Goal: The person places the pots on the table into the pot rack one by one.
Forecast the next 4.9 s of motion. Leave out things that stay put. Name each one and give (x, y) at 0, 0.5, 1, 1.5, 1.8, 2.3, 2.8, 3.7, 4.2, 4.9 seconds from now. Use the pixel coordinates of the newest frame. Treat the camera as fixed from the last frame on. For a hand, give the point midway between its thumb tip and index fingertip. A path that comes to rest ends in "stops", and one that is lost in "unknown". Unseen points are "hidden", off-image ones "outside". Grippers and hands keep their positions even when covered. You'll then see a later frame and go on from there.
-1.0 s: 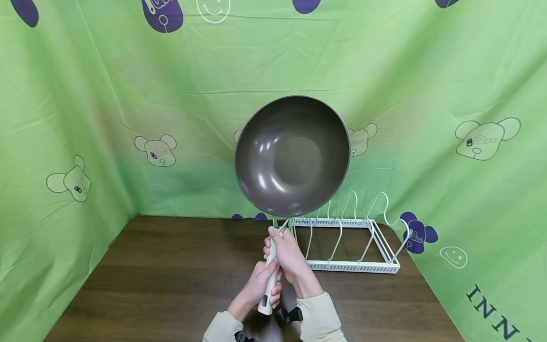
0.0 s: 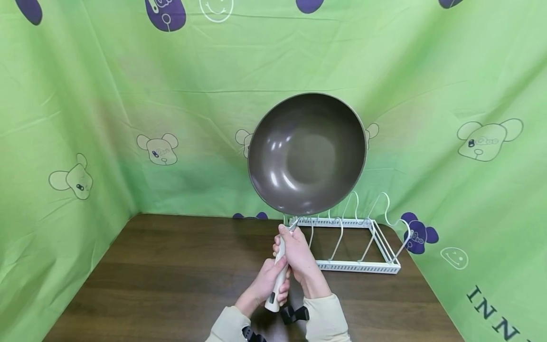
white wok with dark interior: (307, 159) (312, 158) (316, 156) (321, 154) (325, 153) (334, 152) (341, 152) (349, 152) (350, 155) (357, 161)
left hand: (301, 268) (305, 267) (308, 266) (312, 266) (315, 267) (320, 269) (326, 270) (334, 273) (337, 277) (339, 280)
right hand: (294, 230) (297, 229) (300, 228) (304, 227) (308, 227) (315, 229) (322, 228) (333, 231) (337, 233) (342, 238)

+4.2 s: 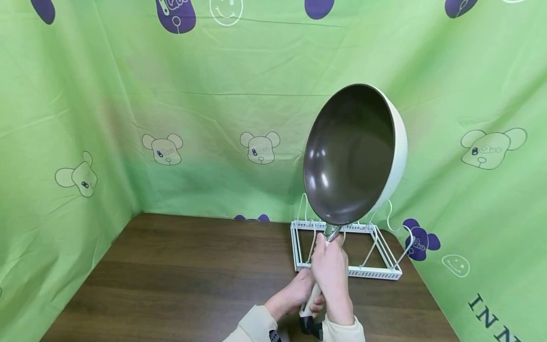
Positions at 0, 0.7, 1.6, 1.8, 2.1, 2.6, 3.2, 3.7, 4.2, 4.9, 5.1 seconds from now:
white wok with dark interior: (355, 160) (361, 166) (351, 175) (349, 176) (345, 180) (340, 184) (336, 187) (329, 191) (322, 198) (318, 205) (317, 207)
left hand: (339, 281) (342, 284) (340, 292) (340, 294) (339, 295) (338, 297) (336, 299) (337, 301) (337, 306) (335, 311) (335, 312)
right hand: (340, 237) (345, 242) (343, 251) (343, 252) (341, 254) (339, 257) (337, 259) (335, 261) (333, 266) (332, 271) (331, 273)

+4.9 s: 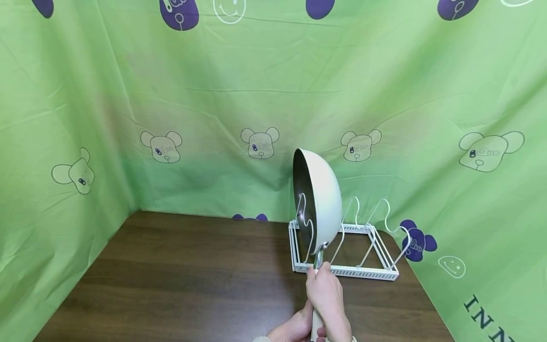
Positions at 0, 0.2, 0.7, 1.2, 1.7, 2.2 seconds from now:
white wok with dark interior: (317, 204) (316, 206) (315, 209) (315, 212) (317, 218) (317, 217)
left hand: (333, 310) (333, 311) (334, 315) (337, 315) (339, 323) (337, 322)
right hand: (329, 271) (329, 272) (328, 273) (329, 277) (327, 284) (326, 285)

